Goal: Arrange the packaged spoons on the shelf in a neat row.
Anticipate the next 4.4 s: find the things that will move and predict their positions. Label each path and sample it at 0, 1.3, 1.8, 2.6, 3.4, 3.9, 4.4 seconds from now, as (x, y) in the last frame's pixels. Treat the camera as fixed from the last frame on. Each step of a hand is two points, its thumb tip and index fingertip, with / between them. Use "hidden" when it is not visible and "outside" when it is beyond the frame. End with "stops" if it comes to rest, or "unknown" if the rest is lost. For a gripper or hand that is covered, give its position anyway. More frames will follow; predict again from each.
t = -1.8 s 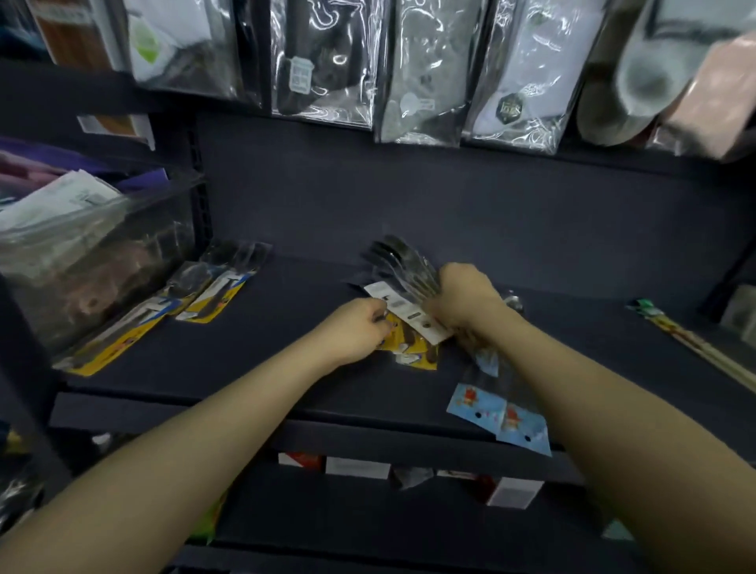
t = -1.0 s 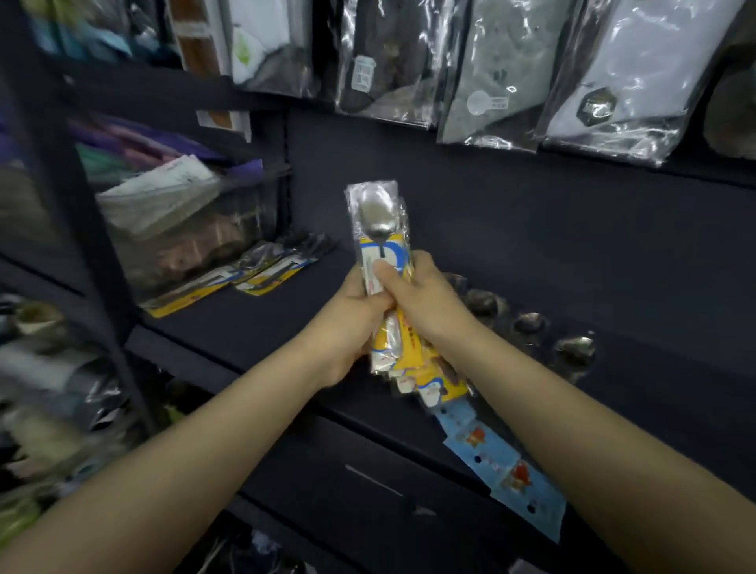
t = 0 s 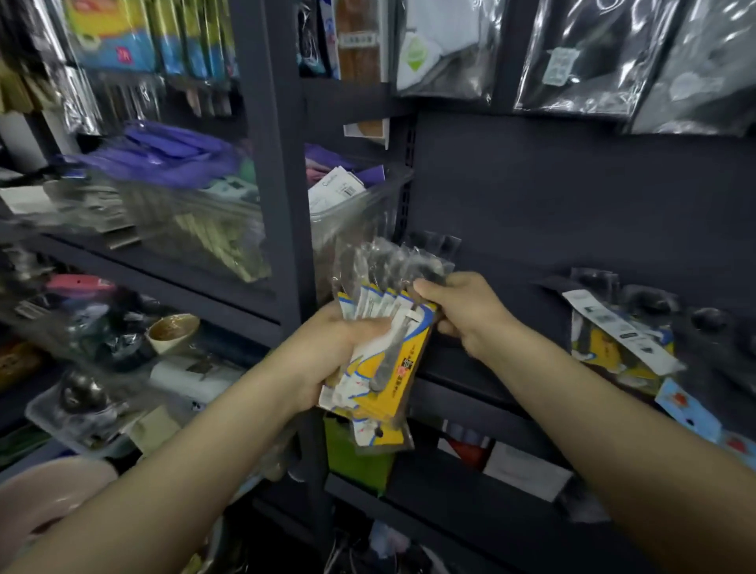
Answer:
bunch of yellow-carded spoons: (378, 343) (381, 340) (425, 319) (415, 306) (381, 324) (395, 327) (431, 320)
yellow-carded spoon: hidden hidden (488, 297) (453, 286) (450, 280) hidden hidden
left hand: (391, 320)/(402, 320) (388, 316)/(385, 302) (440, 291)/(433, 284) (421, 280)/(422, 271) (391, 295)/(388, 288) (394, 307)/(408, 290) (437, 285)/(448, 283)
right hand: (412, 282)/(413, 291) (445, 273)/(438, 311) (501, 266)/(502, 266) (471, 233)/(482, 247) (471, 283)/(475, 281) (453, 252)/(462, 287) (515, 277)/(516, 274)

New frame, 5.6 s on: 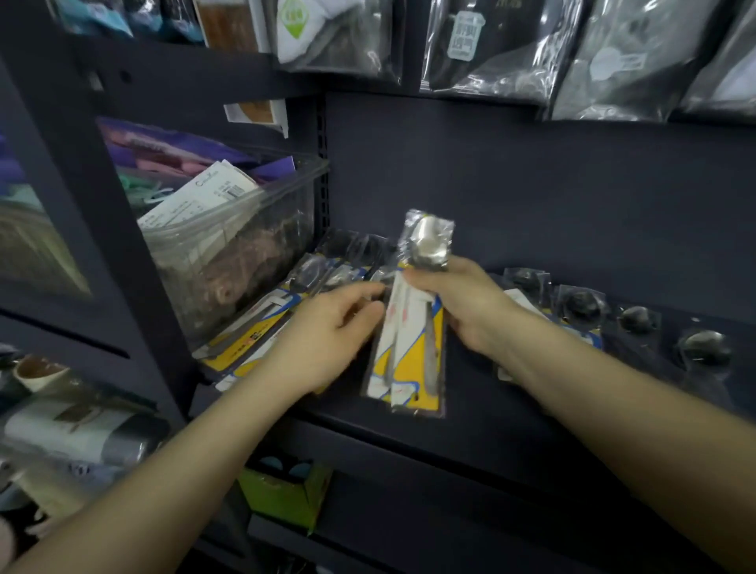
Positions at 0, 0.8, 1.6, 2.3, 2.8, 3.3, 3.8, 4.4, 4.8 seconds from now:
bunch of yellow-carded spoons: (411, 325) (422, 318) (383, 337) (420, 359) hidden hidden hidden hidden hidden
yellow-carded spoon: hidden hidden hidden hidden (468, 372) (451, 371) (442, 388) stops
yellow-carded spoon: hidden hidden hidden hidden (378, 351) (386, 363) (382, 361) (377, 367) (386, 359)
left hand: (383, 307)/(398, 290) (312, 384)/(331, 337) (368, 337)/(360, 317) (406, 346)/(390, 351) (383, 309)/(364, 333) (374, 347)/(373, 319) (332, 424)/(358, 340) (303, 391)/(298, 344) (301, 400)/(313, 333)
right hand: (401, 274)/(398, 271) (409, 262)/(406, 268) (386, 265)/(383, 273) (404, 278)/(410, 286) (469, 283)/(466, 306) (460, 324)/(470, 310) (358, 366)/(381, 305) (354, 283)/(344, 276) (394, 273)/(399, 274)

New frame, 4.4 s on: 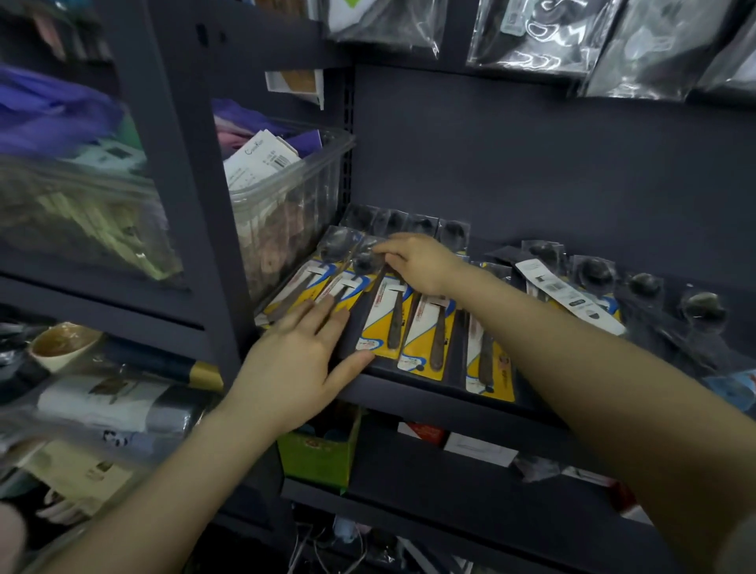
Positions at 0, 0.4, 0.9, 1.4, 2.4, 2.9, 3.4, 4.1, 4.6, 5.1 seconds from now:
yellow-carded spoon: (489, 346) (489, 346) (489, 346) (489, 346) (497, 305) hidden hidden (444, 304) (444, 304) hidden
yellow-carded spoon: (431, 325) (431, 321) (431, 322) (432, 318) (477, 271) hidden hidden hidden hidden hidden
yellow-carded spoon with white back: (567, 295) (567, 295) (567, 295) (567, 295) (567, 295) (579, 297) (559, 237) (499, 325) (481, 333) (484, 351)
yellow-carded spoon: hidden hidden hidden hidden (613, 333) (613, 333) (613, 333) hidden hidden (594, 321)
left hand: (376, 344)/(344, 311) (376, 352)/(360, 299) (367, 339)/(371, 314) (424, 361)/(416, 329) (505, 351)/(501, 297) (492, 308)/(487, 289) (509, 279)/(517, 270) (501, 355)/(491, 276) (500, 384)/(490, 331) (540, 332)/(529, 290)
right hand: (388, 255)/(375, 249) (423, 245)/(425, 247) (436, 236)/(436, 243) (451, 251)/(453, 263) (504, 233)/(487, 229) (526, 261)/(545, 267) (567, 247)/(566, 244) (511, 262)/(512, 250) (479, 276)/(487, 266) (581, 256)/(583, 257)

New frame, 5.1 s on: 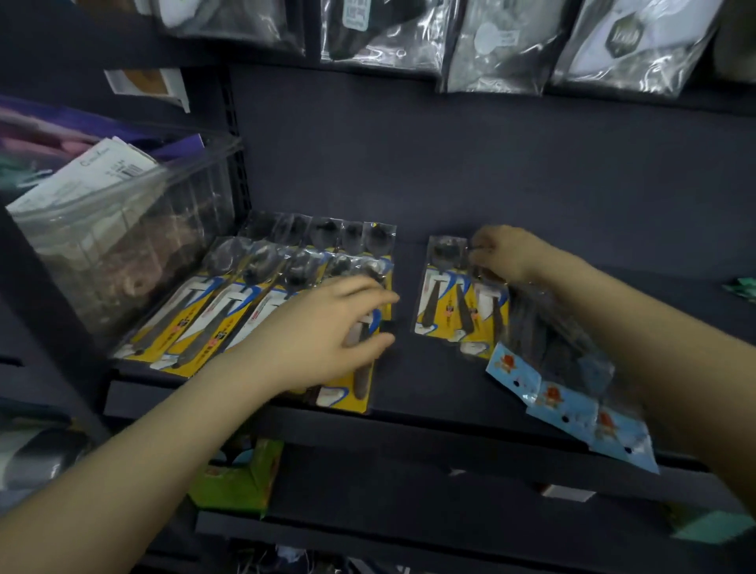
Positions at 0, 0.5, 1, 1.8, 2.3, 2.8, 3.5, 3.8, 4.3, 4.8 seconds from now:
yellow-carded spoon: (443, 296) (446, 284) (437, 291) (419, 277) (400, 287) (323, 386) (288, 405) (301, 405) (357, 351) (382, 305)
yellow-carded spoon: (484, 314) (483, 300) (490, 310) (484, 306) (456, 287) (360, 321) (399, 344) (401, 353) stops
yellow-carded spoon: hidden hidden hidden hidden hidden hidden hidden hidden (435, 322) (443, 285)
left hand: (399, 336)/(405, 291) (449, 326)/(457, 284) (437, 320)/(442, 285) (420, 246)/(434, 256) (401, 248)/(426, 251) (334, 293)/(350, 301) (293, 358)/(291, 363) (310, 361)/(314, 362) (374, 311)/(375, 321) (390, 282)/(408, 279)
right hand: (473, 250)/(478, 250) (480, 251)/(477, 243) (434, 242)/(452, 241) (482, 272)/(485, 267) (449, 195)/(458, 198) (396, 231)/(398, 234) (421, 290)/(433, 279) (435, 288)/(430, 286) (443, 269)/(443, 267) (456, 241)/(460, 241)

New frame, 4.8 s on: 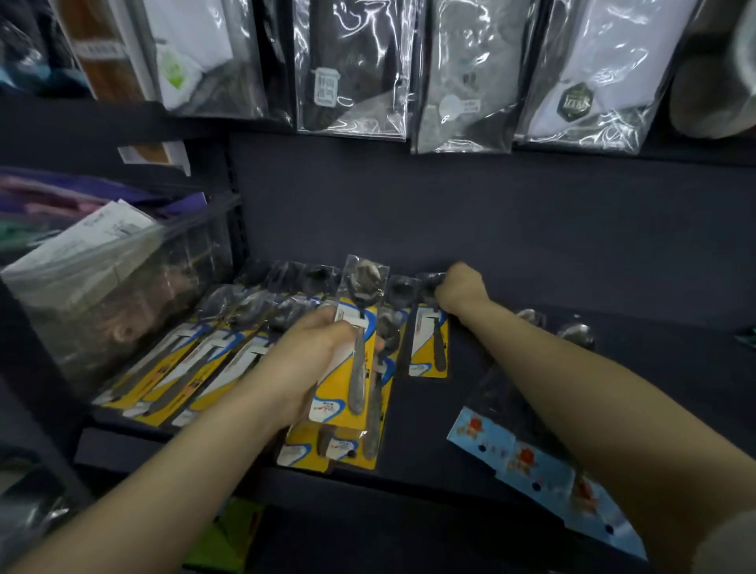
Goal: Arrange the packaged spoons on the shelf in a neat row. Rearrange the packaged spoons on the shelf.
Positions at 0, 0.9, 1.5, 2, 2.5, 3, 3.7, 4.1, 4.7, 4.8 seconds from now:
yellow-carded spoon: (351, 355) (427, 381) (427, 406) stops
yellow-carded spoon: (369, 426) (369, 426) (383, 386) (360, 369) (376, 355) (376, 355) hidden hidden hidden hidden
yellow-carded spoon: (431, 331) (434, 295) stops
small spoon in blue-label bag: hidden hidden hidden hidden hidden (580, 378) (551, 381) (527, 355) (553, 327) (551, 327)
small spoon in blue-label bag: (538, 380) (538, 380) (538, 380) (538, 380) hidden hidden (694, 395) (704, 399) outside outside
left hand: (360, 332)/(378, 329) (354, 466)/(370, 407) (312, 473)/(346, 384) (256, 469)/(295, 370) (297, 439)/(326, 357) (549, 447)/(559, 393) (542, 323)/(544, 340) (534, 309)/(521, 308) (537, 317)/(542, 309) (534, 319)/(548, 321)
right hand: (443, 287)/(449, 287) (441, 319)/(432, 313) (339, 416)/(357, 346) (299, 419)/(313, 354) (402, 339)/(433, 312) (583, 375)/(599, 351) (588, 330)/(596, 351) (570, 327)/(573, 317) (547, 356)/(529, 342) (550, 334)/(546, 338)

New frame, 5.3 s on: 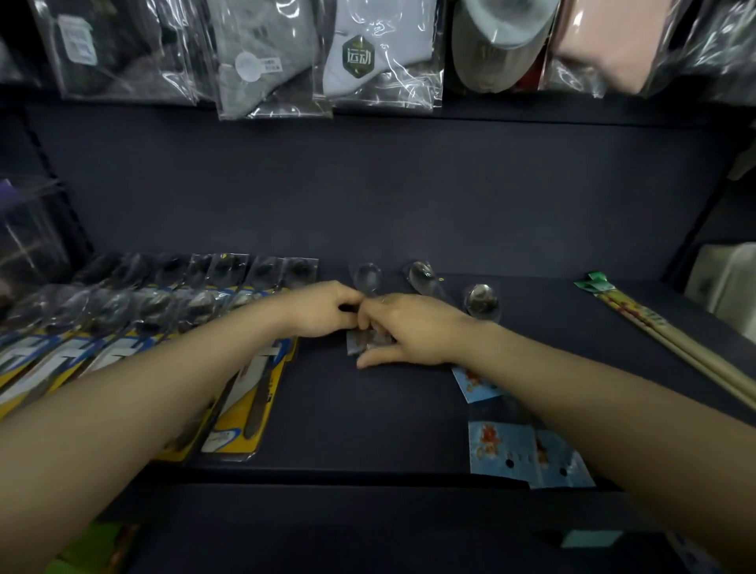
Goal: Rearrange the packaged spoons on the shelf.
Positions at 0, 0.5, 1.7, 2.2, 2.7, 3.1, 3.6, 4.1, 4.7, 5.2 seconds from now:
small spoon in blue-label bag: (366, 310) (373, 312) (370, 330) (370, 330) (370, 330) (371, 312) (373, 282) (373, 282) hidden hidden
small spoon in blue-label bag: (443, 314) (460, 336) (426, 305) (402, 301) (414, 326) (406, 310) (411, 308) (411, 308) hidden hidden
large spoon in blue-label bag: (496, 396) (496, 396) (496, 396) (496, 396) (496, 396) (496, 396) (495, 395) (474, 352) (395, 346) (371, 355)
large spoon in blue-label bag: (546, 426) (546, 426) (546, 426) (546, 426) (546, 426) (546, 426) (534, 406) (520, 357) (498, 452) (498, 452)
left hand: (367, 322)/(375, 328) (385, 344)/(383, 300) (419, 270)/(427, 278) (414, 296)/(400, 307) (415, 315)/(411, 299) (383, 350)/(383, 305) (437, 328)/(439, 310) (471, 307)/(470, 309) (397, 308)/(400, 309) (385, 322)/(387, 299)
right hand: (356, 354)/(365, 326) (433, 326)/(458, 321) (419, 356)/(409, 325) (424, 317)/(408, 314) (414, 381)/(403, 344) (411, 351)/(400, 329) (484, 309)/(497, 314) (466, 229)/(471, 229) (385, 337)/(397, 310) (365, 383)/(356, 352)

